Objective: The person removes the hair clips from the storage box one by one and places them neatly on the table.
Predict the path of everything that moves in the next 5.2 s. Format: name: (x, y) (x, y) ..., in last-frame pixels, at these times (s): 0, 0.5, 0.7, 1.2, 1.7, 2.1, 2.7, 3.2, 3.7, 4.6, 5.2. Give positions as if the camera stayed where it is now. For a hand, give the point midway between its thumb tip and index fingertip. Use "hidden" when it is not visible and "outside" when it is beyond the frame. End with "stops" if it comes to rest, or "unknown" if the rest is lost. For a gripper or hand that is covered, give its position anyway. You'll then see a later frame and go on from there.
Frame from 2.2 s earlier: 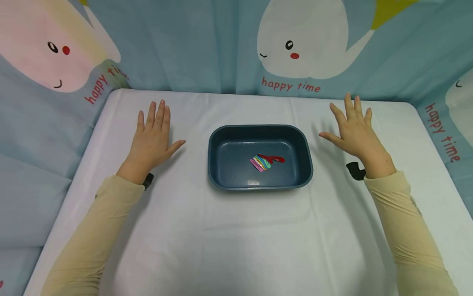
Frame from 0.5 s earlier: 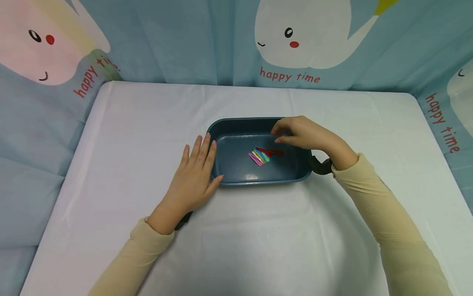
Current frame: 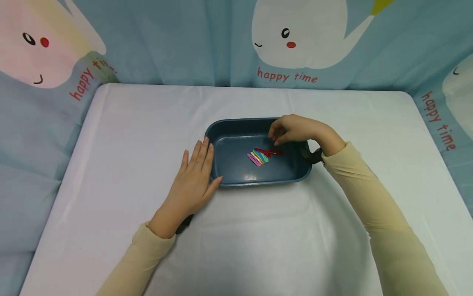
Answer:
red hair clip: (274, 152) (274, 152) (275, 153) (275, 154) (276, 151) (286, 143) (305, 138) (314, 133) (308, 133) (308, 136) (307, 137)
right hand: (269, 141) (269, 150) (271, 151) (270, 152) (274, 148) (284, 142) (306, 138) (314, 133) (307, 132) stops

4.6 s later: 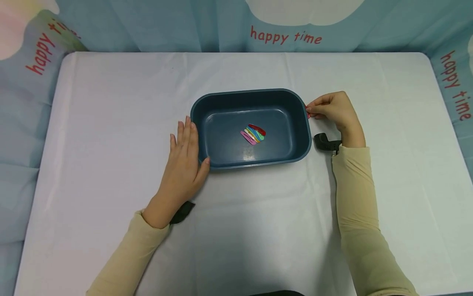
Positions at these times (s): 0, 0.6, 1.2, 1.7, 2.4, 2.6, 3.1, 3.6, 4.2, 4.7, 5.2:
right hand: (304, 108) (306, 108) (309, 106) (311, 102) (302, 103) (297, 106) (289, 109) (267, 109) (253, 115) (253, 121) (255, 126)

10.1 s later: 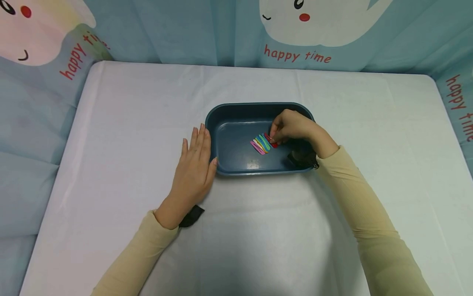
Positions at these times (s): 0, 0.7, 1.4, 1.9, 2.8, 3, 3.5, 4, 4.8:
red hair clip: (272, 141) (271, 139) (271, 137) (271, 134) (269, 126) (272, 122) (289, 115) (300, 111) (321, 108)
right hand: (268, 140) (268, 139) (268, 136) (268, 133) (267, 125) (270, 122) (289, 114) (301, 111) (321, 109)

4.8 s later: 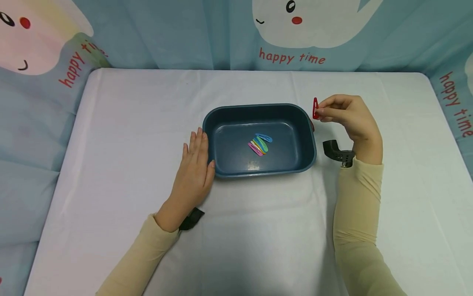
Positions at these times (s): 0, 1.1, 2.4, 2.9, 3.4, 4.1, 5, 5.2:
red hair clip: (316, 109) (316, 124) stops
right hand: (315, 109) (315, 124) (315, 124) (317, 122) (319, 121) (315, 111) (297, 114) (291, 117)

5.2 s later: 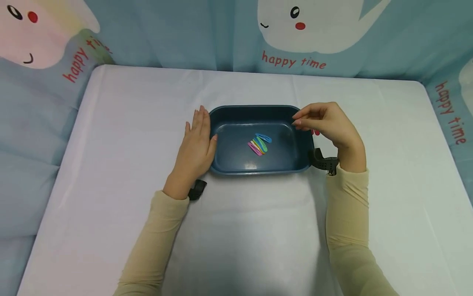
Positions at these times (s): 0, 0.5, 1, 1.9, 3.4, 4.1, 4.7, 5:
right hand: (293, 119) (277, 121) (264, 125) (262, 132) (262, 136) (264, 132) (266, 129) (267, 128)

